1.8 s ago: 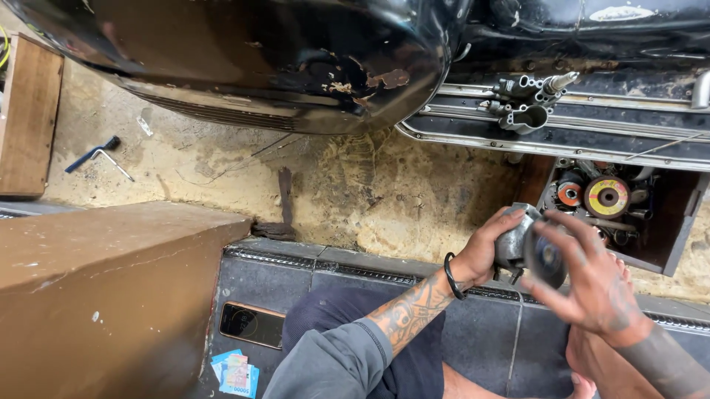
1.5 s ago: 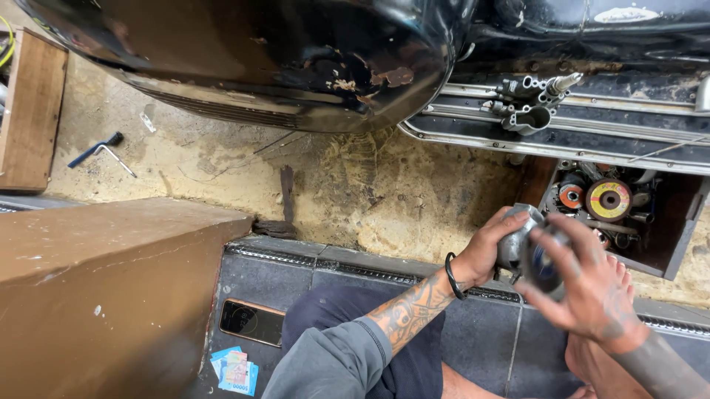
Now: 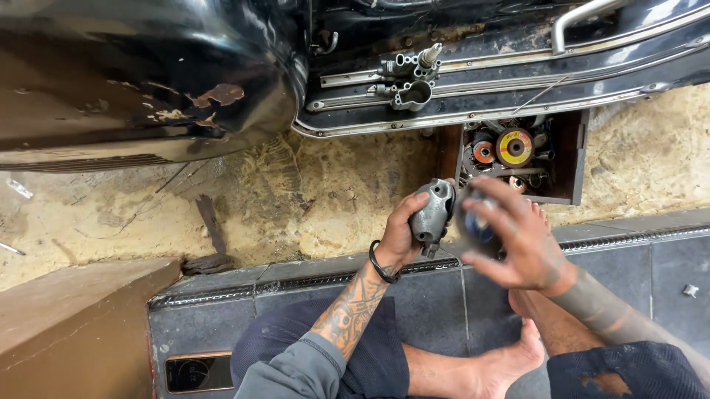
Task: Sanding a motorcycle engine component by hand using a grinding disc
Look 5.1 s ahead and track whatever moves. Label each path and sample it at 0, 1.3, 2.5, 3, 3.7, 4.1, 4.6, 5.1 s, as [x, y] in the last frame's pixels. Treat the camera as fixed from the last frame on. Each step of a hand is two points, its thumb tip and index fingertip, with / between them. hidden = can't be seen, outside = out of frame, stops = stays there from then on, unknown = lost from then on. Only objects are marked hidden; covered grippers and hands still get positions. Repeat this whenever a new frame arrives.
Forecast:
grey metal engine component: [432, 216] [425, 210] [434, 230] [441, 235] [422, 209] [416, 208] stops
large dark grinding disc: [477, 222] [497, 212] [499, 233] [501, 232] [476, 229] [468, 228] [473, 232] [463, 234]
left hand: [428, 189]/[445, 188] [437, 220]/[433, 174] [448, 246]/[440, 198] [456, 249]/[450, 206] [428, 211]/[416, 178] [405, 196]/[409, 181] [402, 202]/[408, 179] [400, 205]/[406, 178]
right hand: [461, 259]/[463, 202] [526, 192]/[489, 179] [518, 217]/[470, 209] [508, 203]/[475, 222] [493, 217]/[466, 212] [476, 219]/[458, 216] [479, 230]/[468, 229] [464, 235]/[462, 234]

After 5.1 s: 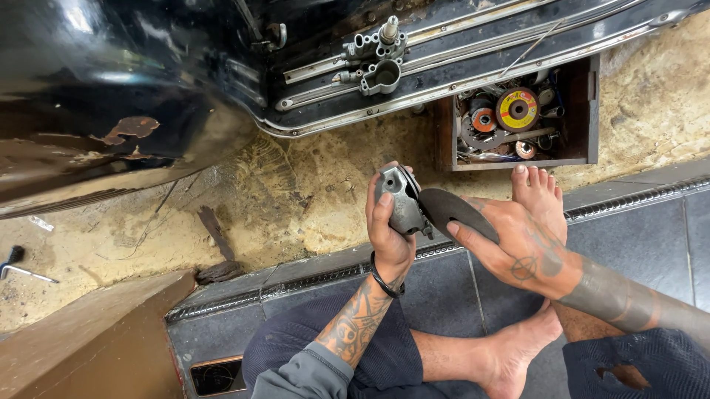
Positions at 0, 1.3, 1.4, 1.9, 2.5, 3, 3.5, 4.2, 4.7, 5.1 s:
grey metal engine component: [401, 199] [426, 223] [436, 230] [452, 242] [417, 209] [407, 205] [408, 207] [460, 248] [422, 218] [391, 198]
large dark grinding disc: [458, 219] [492, 232] [502, 235] [517, 240] [481, 221] [464, 228] [467, 228] [532, 240] [494, 225] [468, 217]
left hand: [387, 197]/[393, 166] [443, 237]/[433, 191] [452, 246]/[445, 199] [464, 258]/[464, 215] [426, 221]/[417, 181] [407, 210]/[400, 176] [408, 212]/[397, 174] [473, 268]/[471, 216] [433, 231]/[419, 187] [372, 190]/[382, 162]
right hand: [457, 222]/[459, 219] [489, 235]/[502, 230] [498, 237]/[506, 232] [510, 243]/[522, 237] [476, 222]/[491, 221] [459, 238]/[455, 219] [465, 232]/[474, 232] [530, 245]/[534, 252] [486, 229]/[503, 231] [471, 223]/[468, 219]

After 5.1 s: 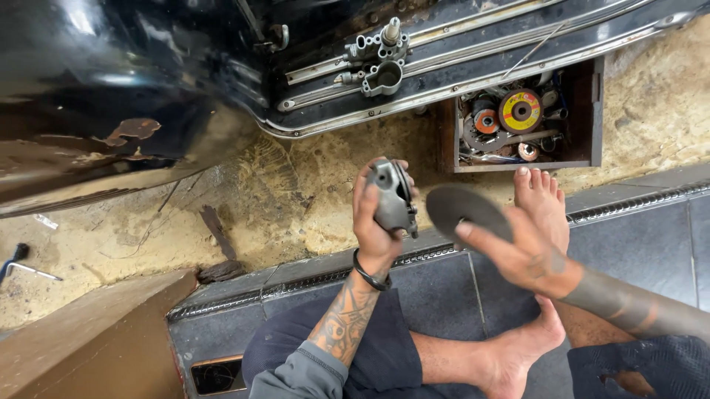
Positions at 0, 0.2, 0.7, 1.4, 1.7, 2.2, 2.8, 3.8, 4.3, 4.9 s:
grey metal engine component: [392, 197] [386, 191] [396, 193] [403, 210] [403, 210] [411, 209] [418, 210] [447, 242] stops
large dark grinding disc: [468, 217] [518, 189] [500, 214] [472, 218] [474, 219] [480, 217] [492, 220] [526, 253] [526, 262] [528, 273]
left hand: [372, 189]/[383, 161] [357, 178]/[390, 156] [371, 183]/[398, 162] [377, 188]/[421, 176] [376, 189]/[421, 176] [383, 188]/[426, 171] [399, 183]/[435, 170] [440, 227]/[469, 216] [449, 233]/[471, 219] [453, 255]/[471, 227]
right hand: [471, 223]/[468, 219] [513, 193]/[508, 176] [494, 217]/[508, 186] [466, 224]/[476, 195] [467, 227]/[474, 203] [474, 221]/[508, 182] [490, 223]/[488, 217] [518, 257]/[539, 244] [523, 270]/[550, 270] [522, 282]/[530, 282]

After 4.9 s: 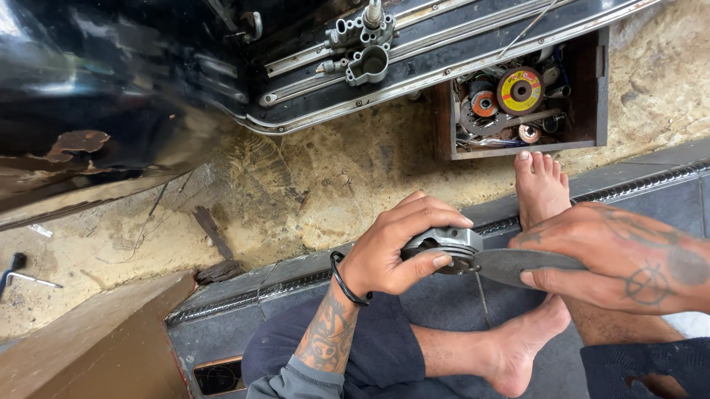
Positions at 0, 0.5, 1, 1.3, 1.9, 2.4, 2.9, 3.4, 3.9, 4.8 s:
grey metal engine component: [446, 248] [450, 256] [468, 263] [470, 263] [457, 251] [446, 251] [443, 244] [428, 233] [414, 220] [424, 230]
large dark grinding disc: [530, 268] [527, 276] [500, 280] [485, 277] [503, 264] [524, 256] [511, 251] [513, 240] [500, 235] [516, 237]
left hand: [448, 258]/[467, 226] [459, 276]/[474, 237] [484, 280]/[491, 247] [482, 280]/[491, 249] [475, 268]/[483, 236] [465, 263]/[478, 237] [458, 257]/[469, 232] [430, 233]/[444, 210] [390, 204]/[414, 180] [407, 215]/[429, 192]
right hand: [524, 278]/[533, 276] [529, 292]/[539, 285] [572, 224]/[569, 195] [521, 192]/[524, 156] [567, 214]/[569, 202] [533, 261]/[515, 251] [518, 263]/[540, 258] [506, 251]/[527, 254] [493, 242]/[477, 218] [505, 243]/[554, 239]

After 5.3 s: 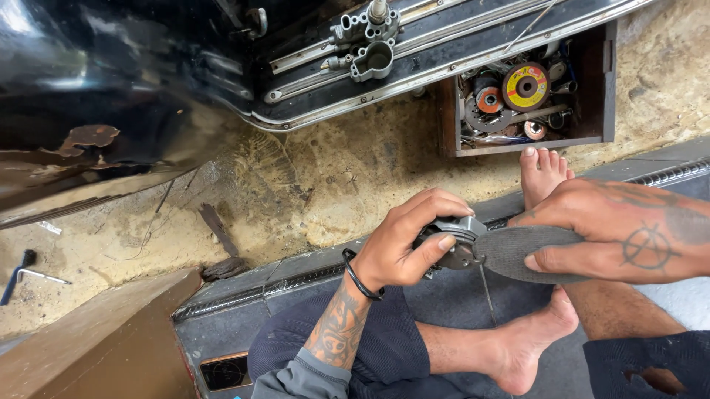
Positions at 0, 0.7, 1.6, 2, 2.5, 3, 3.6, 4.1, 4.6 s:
grey metal engine component: [455, 243] [481, 268] [460, 251] [466, 251] [473, 251] [455, 250] [457, 225] [452, 235] [444, 231]
large dark grinding disc: [531, 254] [524, 276] [521, 232] [494, 200] [474, 214] [479, 249] [458, 304] [490, 236] [512, 189]
left hand: [452, 238]/[467, 217] [499, 285]/[509, 258] [456, 220]/[477, 210] [451, 209]/[474, 214] [455, 219]/[466, 216] [466, 210]/[470, 207] [449, 191]/[452, 192] [455, 191]/[461, 197] [436, 181]/[455, 190]
right hand: [530, 263]/[543, 271] [553, 273]/[547, 270] [523, 238]/[518, 225] [486, 208]/[484, 202] [478, 227]/[481, 223] [485, 255]/[456, 264] [526, 174]/[532, 156] [513, 224]/[468, 241] [508, 202]/[497, 190]

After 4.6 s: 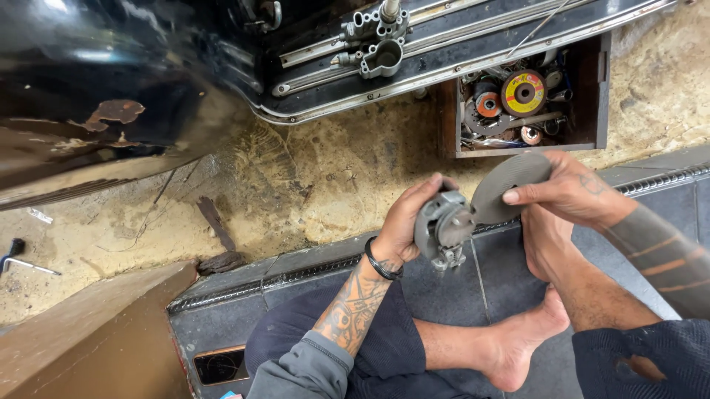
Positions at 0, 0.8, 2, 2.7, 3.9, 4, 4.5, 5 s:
grey metal engine component: [445, 227] [434, 223] [436, 220] [431, 209] [431, 215] [430, 213] [433, 214] [430, 223]
large dark grinding disc: [510, 188] [490, 231] [489, 215] [478, 231] [487, 218] [483, 231] [487, 232] [480, 227]
left hand: [438, 177]/[456, 187] [426, 185]/[458, 188] [425, 182]/[449, 190] [418, 180]/[447, 180] [422, 193]/[449, 188] [423, 192]/[450, 189] [428, 190]/[453, 188] [436, 185]/[455, 191]
right hand: [506, 201]/[496, 189] [498, 256]/[459, 238] [508, 244]/[461, 215] [480, 246]/[449, 233] [493, 233]/[459, 216] [489, 254]/[457, 235] [489, 254]/[459, 238] [489, 245]/[450, 230]

